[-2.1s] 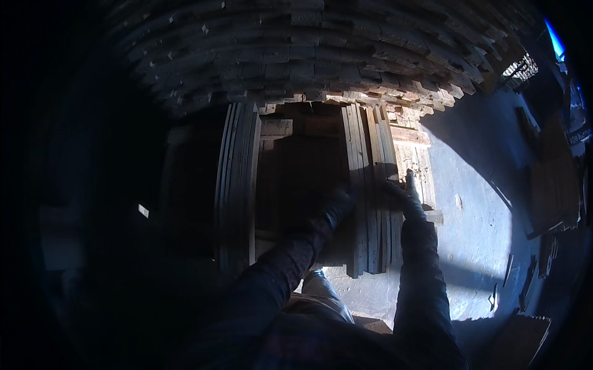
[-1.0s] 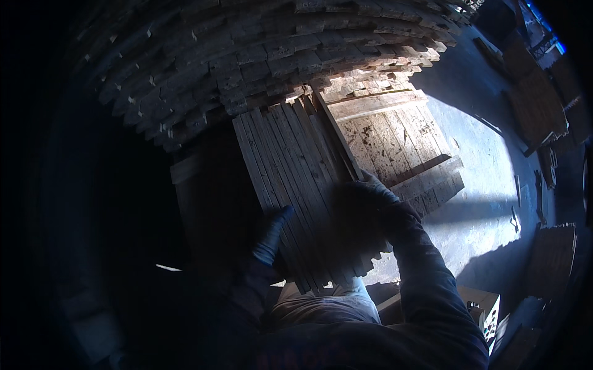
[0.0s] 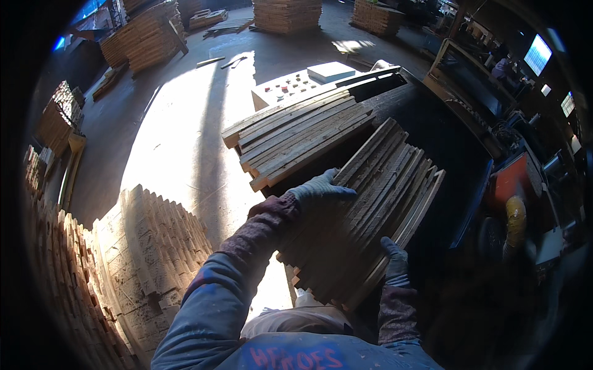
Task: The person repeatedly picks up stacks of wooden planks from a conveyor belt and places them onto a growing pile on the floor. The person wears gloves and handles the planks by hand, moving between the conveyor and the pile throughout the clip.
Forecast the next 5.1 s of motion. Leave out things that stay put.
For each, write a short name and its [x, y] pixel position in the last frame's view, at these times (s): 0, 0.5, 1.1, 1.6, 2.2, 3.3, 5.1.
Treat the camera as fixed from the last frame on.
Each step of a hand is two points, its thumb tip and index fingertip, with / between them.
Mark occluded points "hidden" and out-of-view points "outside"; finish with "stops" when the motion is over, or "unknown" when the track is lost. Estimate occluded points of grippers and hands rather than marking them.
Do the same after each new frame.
bundle of wooden planks: [361, 213] [320, 199] [263, 211] hidden hidden hidden hidden
wide bundle of wooden planks: hidden hidden hidden hidden hidden [149, 313] [123, 223]
flat wooden plank: hidden [138, 361] [141, 351] [127, 333] hidden hidden hidden
left hand: [352, 195]/[346, 177] [323, 196]/[304, 164] [159, 356]/[141, 352] [175, 341]/[147, 335] [217, 368]/[196, 369] [135, 327]/[142, 327] [174, 350]/[163, 366]
right hand: [383, 240]/[384, 238] [367, 191]/[370, 197] [187, 180]/[189, 158] [151, 299]/[138, 297] [149, 234]/[140, 241] [130, 302]/[130, 302] [114, 220]/[119, 225]

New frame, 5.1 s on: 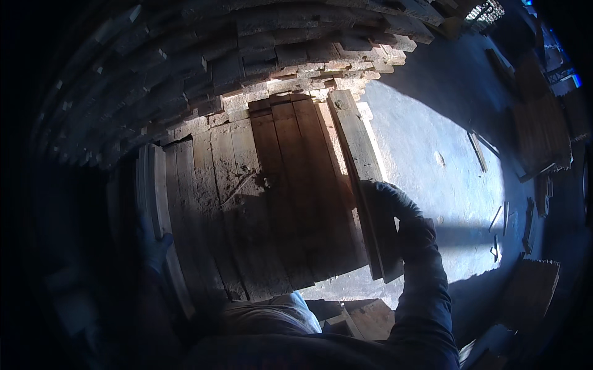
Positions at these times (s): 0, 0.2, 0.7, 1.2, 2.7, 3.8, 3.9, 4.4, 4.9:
wide bundle of wooden planks: [366, 185] [355, 183] [219, 220] [218, 219] [218, 219] [209, 222] [214, 224] [233, 271] outside
left hand: [167, 234]/[142, 210] [170, 233]/[141, 206] [197, 228]/[166, 202] [155, 226]/[143, 211] [135, 240]/[139, 235] [158, 240]/[169, 233] [164, 243]/[170, 236] [173, 256]/[183, 240] outside
right hand: [373, 185]/[364, 182] [356, 190]/[352, 179] [230, 231]/[256, 190] [254, 224]/[270, 200] [290, 212]/[297, 192] [250, 227]/[271, 206] [247, 227]/[272, 204] [252, 337]/[297, 309] outside

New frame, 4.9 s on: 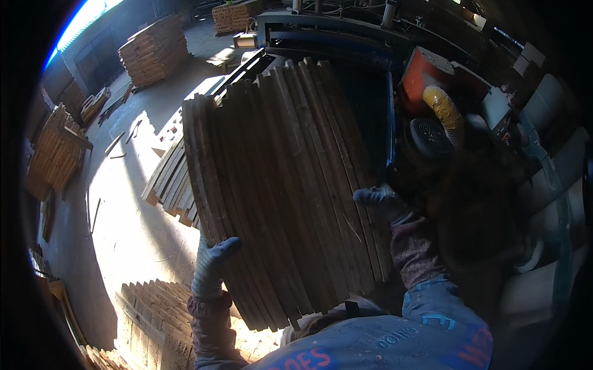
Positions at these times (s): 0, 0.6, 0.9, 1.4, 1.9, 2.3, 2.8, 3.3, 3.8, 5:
bundle of wooden planks: [246, 188] [285, 164] [265, 162] [240, 164] [240, 164] [240, 164] [240, 164] [240, 164] hidden hidden
wide bundle of wooden planks: [292, 190] [357, 192] [348, 188] [335, 183] [335, 183] [335, 183] [335, 183] [335, 183] hidden hidden
thin bunch of wooden planks: hidden [397, 202] [414, 208] [452, 219] [455, 321] outside outside outside [119, 360] [137, 240]
left hand: [236, 243]/[226, 216] [301, 164]/[287, 137] [196, 145]/[194, 139] [163, 141]/[160, 144] [180, 146]/[179, 150] [114, 256]/[117, 252] outside outside outside/[132, 363] outside
right hand: [376, 192]/[358, 177] [412, 209]/[390, 209] [408, 210]/[415, 209] [446, 224]/[453, 218] [422, 352]/[437, 344] outside outside outside/[128, 361] [125, 354]/[128, 346] [141, 218]/[161, 209]

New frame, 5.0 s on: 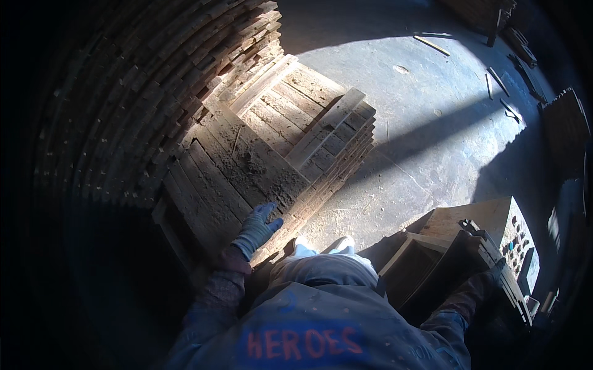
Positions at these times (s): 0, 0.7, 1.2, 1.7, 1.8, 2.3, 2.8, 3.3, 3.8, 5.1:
bundle of dusty wooden planks: [232, 180] [242, 198] [243, 190] [240, 181] [241, 182] [237, 184] [283, 134] [275, 136] [275, 128] [282, 131]
left hand: [283, 220]/[275, 201] [200, 228]/[197, 230] [214, 219]/[215, 219] [210, 207]/[215, 209] [212, 208]/[217, 211] [219, 199]/[229, 198] [278, 144]/[256, 156] [262, 227]/[237, 204] [211, 273]/[196, 259] [246, 159]/[255, 160]
right hand: [508, 264]/[503, 290] [407, 176]/[424, 164] [271, 152]/[273, 150] [253, 166]/[254, 161] [252, 167]/[253, 162] [238, 184]/[238, 169] [288, 132]/[295, 101] [265, 133]/[267, 101] [203, 183]/[194, 166] [292, 114]/[294, 103]

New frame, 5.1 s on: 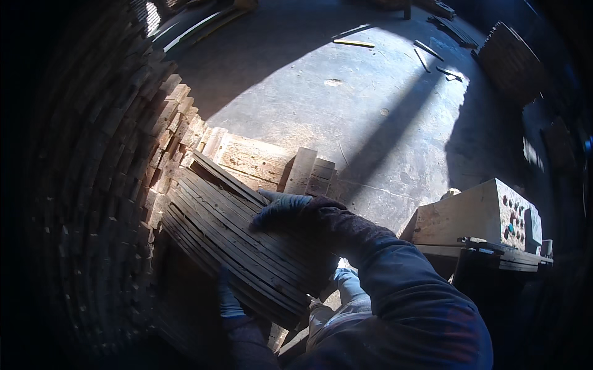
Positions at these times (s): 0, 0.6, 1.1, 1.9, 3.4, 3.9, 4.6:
bundle of dusty wooden planks: [250, 236] [496, 316] [492, 333] [500, 296] hidden hidden hidden
left hand: [222, 265]/[230, 260] [483, 311]/[503, 266] [499, 318]/[508, 292] [298, 259]/[277, 231] [247, 302]/[237, 294] outside/[208, 366] [218, 360]/[219, 356]
right hand: [258, 224]/[249, 199] [473, 334]/[476, 323] [479, 341]/[471, 348] [429, 206]/[441, 181] [249, 258]/[255, 237] [259, 255]/[262, 221] [281, 162]/[294, 137]

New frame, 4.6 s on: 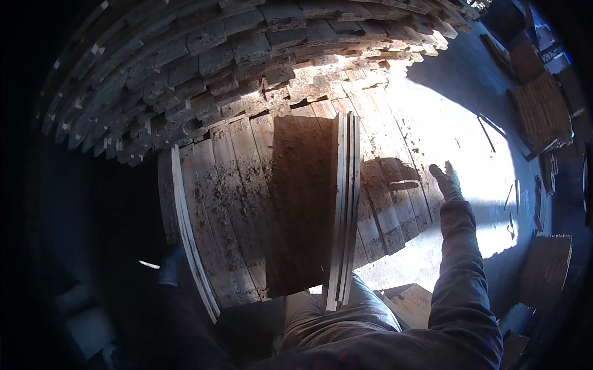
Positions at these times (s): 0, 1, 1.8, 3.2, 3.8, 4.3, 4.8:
large bundle of wooden planks: [343, 211] [343, 211] [359, 199] [369, 194] stops
small bundle of wooden planks: hidden hidden [235, 223] [218, 226] [226, 226] [231, 222] [295, 212]
left hand: [176, 248]/[179, 244] [241, 252]/[206, 220] [348, 238]/[316, 226] [238, 250]/[212, 229] [263, 258]/[247, 234] [228, 242]/[231, 234] [288, 231]/[293, 218]
right hand: [428, 167]/[444, 162] [409, 178]/[404, 170] [387, 199]/[391, 197] [223, 220]/[232, 189] [283, 195]/[288, 170] [237, 229]/[258, 203] [316, 220]/[319, 202]

